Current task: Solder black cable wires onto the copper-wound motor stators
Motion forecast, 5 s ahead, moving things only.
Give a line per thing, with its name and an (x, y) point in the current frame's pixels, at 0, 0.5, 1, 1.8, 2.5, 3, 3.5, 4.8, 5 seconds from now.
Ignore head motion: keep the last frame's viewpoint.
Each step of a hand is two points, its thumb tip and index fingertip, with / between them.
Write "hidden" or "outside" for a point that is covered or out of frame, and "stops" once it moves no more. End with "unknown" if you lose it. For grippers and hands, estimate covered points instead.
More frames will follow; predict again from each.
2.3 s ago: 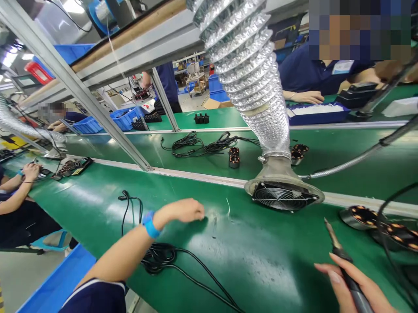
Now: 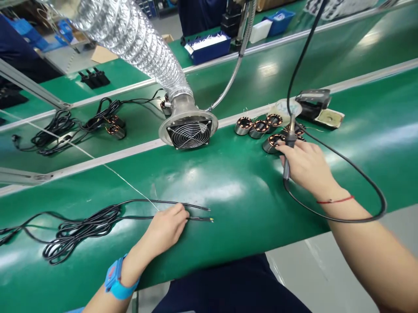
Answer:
soldering iron: (289, 150) (230, 182) (215, 188) (218, 182) (218, 182) (217, 183) (230, 181) (224, 190) (221, 191)
copper-wound motor stator: (272, 144) (218, 179) (204, 187) (207, 185) (208, 185) (207, 187) (210, 183) stops
thin silver solder wire: (104, 165) (69, 167) (61, 163) (76, 167) (78, 155) (75, 163) (97, 174) stops
left hand: (184, 216)/(186, 220) (184, 194)/(187, 196) (191, 190)/(190, 196) (201, 189)/(198, 193) (203, 185)/(200, 191) (206, 199)/(207, 207) (194, 207)/(195, 210) (200, 196)/(201, 215) (202, 199)/(202, 211)
right hand: (282, 153)/(276, 149) (222, 185)/(217, 179) (212, 193)/(197, 181) (208, 191)/(201, 177) (209, 192)/(201, 176) (208, 192)/(201, 176) (218, 187)/(212, 169) (206, 198)/(207, 176) (206, 199)/(204, 179)

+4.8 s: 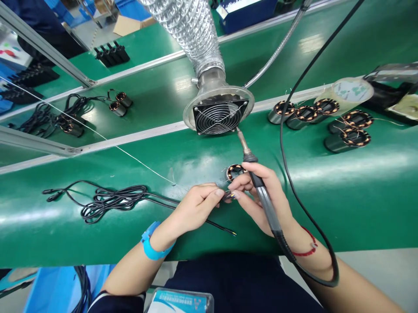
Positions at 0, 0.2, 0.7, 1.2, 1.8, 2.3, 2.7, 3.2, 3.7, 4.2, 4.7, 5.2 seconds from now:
soldering iron: (259, 185) (256, 187) (274, 189) (285, 206) (277, 208) (276, 207) (277, 204) (265, 192) (243, 178) stops
black cable bundle: (114, 201) (115, 201) (117, 199) (123, 197) (124, 197) (124, 197) (123, 197) (123, 197) (119, 198) (117, 200) stops
left hand: (225, 188)/(223, 208) (227, 191)/(225, 204) (219, 177)/(219, 179) (218, 176)/(218, 179) (218, 176)/(218, 178) (218, 175)/(218, 178) (219, 174)/(218, 177) (218, 173)/(218, 176) (218, 173)/(218, 176) (216, 174)/(215, 178) (219, 180)/(221, 184) (219, 182)/(218, 184)
right hand: (234, 191)/(240, 167) (233, 192)/(236, 170) (250, 184)/(249, 164) (274, 206)/(260, 187) (266, 207)/(250, 191) (264, 207)/(252, 190) (261, 204)/(251, 186) (247, 192)/(242, 166) (229, 177)/(223, 159) (226, 179)/(221, 162) (225, 179)/(225, 160) (228, 176)/(222, 158)

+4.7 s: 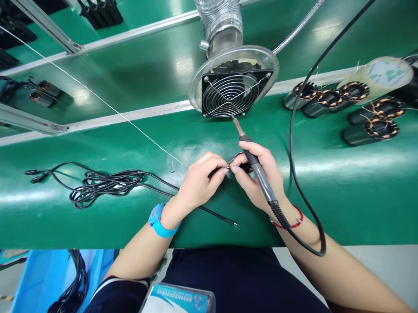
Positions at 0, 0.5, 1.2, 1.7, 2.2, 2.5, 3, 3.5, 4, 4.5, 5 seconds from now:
soldering iron: (256, 167) (252, 166) (300, 212) (296, 211) (295, 210) (294, 210) (300, 208) (297, 217) (270, 204) (270, 204) (307, 200)
black cable bundle: (106, 184) (110, 188) (120, 187) (124, 185) (125, 185) (125, 185) (126, 185) (125, 185) (125, 186) (120, 187) (115, 189)
right hand: (233, 166)/(237, 145) (236, 163)/(232, 143) (270, 199)/(274, 194) (266, 199)/(270, 191) (268, 200)/(272, 191) (268, 200)/(271, 190) (273, 197)/(275, 189) (271, 203)/(270, 202) (243, 192)/(245, 190) (243, 192)/(244, 189) (280, 193)/(280, 173)

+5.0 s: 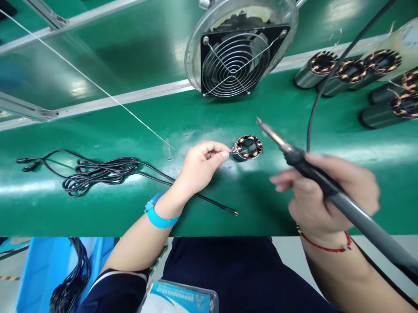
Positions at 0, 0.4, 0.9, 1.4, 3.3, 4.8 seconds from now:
soldering iron: (323, 183) (265, 166) (271, 165) (267, 160) (319, 185) (263, 166)
copper-wound motor stator: (248, 148) (248, 148) (248, 148) (242, 147) (247, 148) (245, 164)
left hand: (228, 152)/(228, 154) (230, 155)/(232, 157) (233, 160)/(240, 160) (223, 158)/(230, 161) (228, 158)/(232, 161) (234, 159)/(229, 167)
right hand: (289, 177)/(290, 154) (242, 157)/(238, 134) (241, 156)/(243, 135) (246, 154)/(241, 134) (277, 172)/(283, 143) (245, 163)/(236, 149)

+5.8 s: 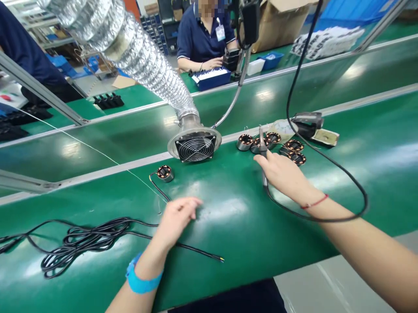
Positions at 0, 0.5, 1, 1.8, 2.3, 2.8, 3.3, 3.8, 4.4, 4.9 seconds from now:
soldering iron: (264, 158) (247, 179) (221, 209) (223, 206) (226, 201) (232, 203) (229, 214) (223, 209) (220, 214) (236, 205)
copper-wound motor stator: (257, 146) (236, 179) (209, 207) (213, 208) (216, 203) (217, 203) (210, 204) stops
left hand: (198, 198)/(200, 202) (205, 204)/(203, 207) (195, 214)/(194, 221) (210, 209)/(207, 219) (209, 212)/(213, 219) (208, 257)/(210, 256) (205, 218)/(202, 220) (203, 217)/(195, 214) (202, 212)/(196, 218) (199, 214)/(198, 218)
right hand: (267, 164)/(256, 162) (241, 182)/(236, 179) (218, 213)/(206, 208) (212, 215)/(208, 203) (213, 209)/(212, 195) (226, 208)/(216, 191) (212, 215)/(209, 197) (206, 211)/(207, 193) (200, 217)/(205, 196) (218, 206)/(218, 188)

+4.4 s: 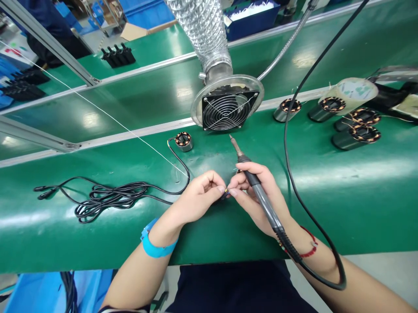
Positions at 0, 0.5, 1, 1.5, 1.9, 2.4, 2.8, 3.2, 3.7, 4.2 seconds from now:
soldering iron: (258, 189) (276, 182) (305, 200) (294, 211) (292, 210) (294, 209) (289, 201) (265, 186) (259, 185) (264, 183)
left hand: (234, 185)/(222, 191) (226, 187)/(224, 191) (230, 174)/(230, 179) (227, 173)/(230, 178) (227, 172)/(229, 178) (226, 172)/(229, 178) (227, 171)/(229, 177) (228, 171)/(229, 176) (226, 175)/(225, 179) (225, 180)/(228, 184)
right hand: (230, 189)/(238, 167) (250, 181)/(253, 160) (275, 190)/(278, 174) (266, 202)/(266, 193) (265, 202)/(264, 192) (267, 200)/(270, 186) (261, 193)/(265, 168) (244, 178)/(239, 157) (236, 180)/(237, 160) (242, 180)/(243, 159)

